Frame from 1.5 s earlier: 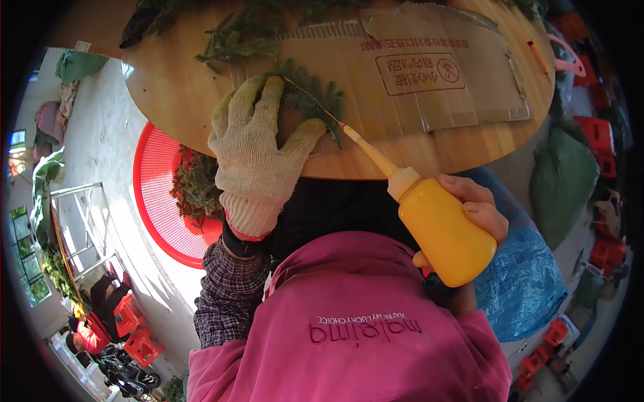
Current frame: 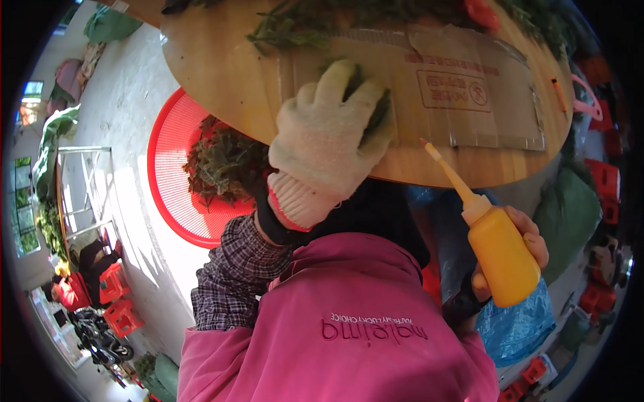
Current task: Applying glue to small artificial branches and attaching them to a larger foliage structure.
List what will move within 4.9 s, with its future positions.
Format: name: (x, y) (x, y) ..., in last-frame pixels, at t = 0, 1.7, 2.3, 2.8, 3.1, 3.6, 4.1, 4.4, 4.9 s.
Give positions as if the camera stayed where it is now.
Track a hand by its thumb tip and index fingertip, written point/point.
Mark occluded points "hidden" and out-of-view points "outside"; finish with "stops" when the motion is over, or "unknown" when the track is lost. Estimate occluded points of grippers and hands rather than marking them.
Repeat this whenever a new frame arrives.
yellow glue squeeze bottle: (500, 251) (508, 211) (513, 205) (512, 205) (482, 209) (471, 202) (457, 184) (436, 169) (422, 154)
small green artificial fir sprig: hidden (268, 12) (340, 68) (345, 74) (349, 76) (352, 71) (354, 72) (358, 72) (361, 72)
left hand: (370, 122)/(368, 80) (259, 34)/(259, 21) (330, 81)/(324, 51) (338, 97)/(328, 60) (348, 100)/(332, 51) (338, 100)/(309, 46) (338, 94)/(322, 46) (342, 97)/(321, 45) (344, 98)/(323, 47)
right hand: (466, 297)/(532, 237) (467, 255)/(528, 192) (490, 266)/(538, 184) (470, 250)/(539, 186) (432, 254)/(514, 194) (417, 241)/(502, 187) (406, 219)/(489, 164) (387, 210)/(465, 145) (376, 186)/(445, 130)

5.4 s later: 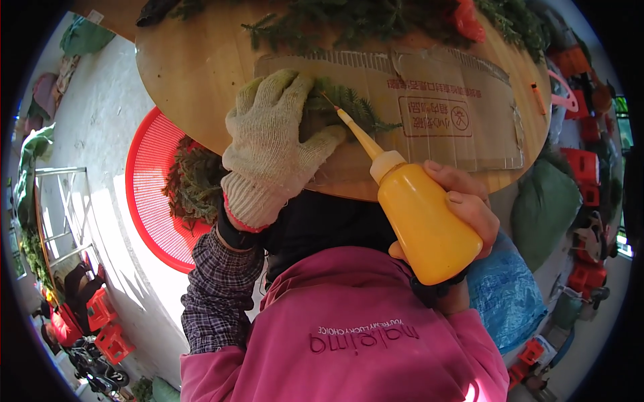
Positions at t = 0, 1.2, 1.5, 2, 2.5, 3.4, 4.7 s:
yellow glue squeeze bottle: (425, 218) (450, 241) (457, 243) (465, 234) (472, 223) (483, 212) (495, 186)
left hand: (328, 130)/(306, 80) (323, 129)/(301, 80) (322, 129)/(298, 76) (330, 123)/(323, 69) (346, 124)/(358, 86) (340, 120)/(349, 85) (236, 53)/(243, 21)
right hand: (376, 256)/(451, 197) (407, 261)/(475, 229) (414, 263)/(482, 232) (423, 258)/(486, 218) (432, 258)/(493, 202) (454, 243)/(500, 189) (495, 220)/(512, 165)

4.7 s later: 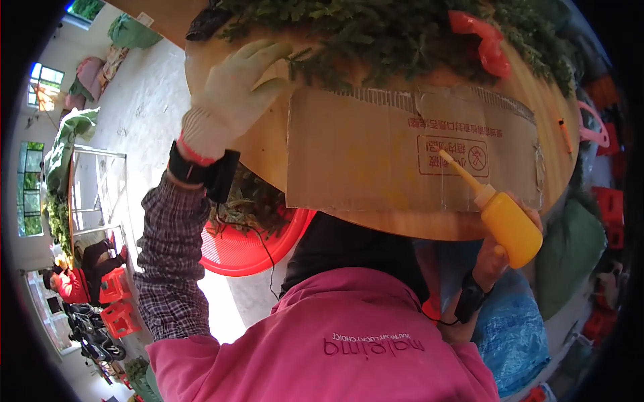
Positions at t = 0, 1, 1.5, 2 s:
left hand: (273, 82)/(279, 52) (287, 39)/(295, 10) (286, 44)/(294, 23) (283, 59)/(286, 39)

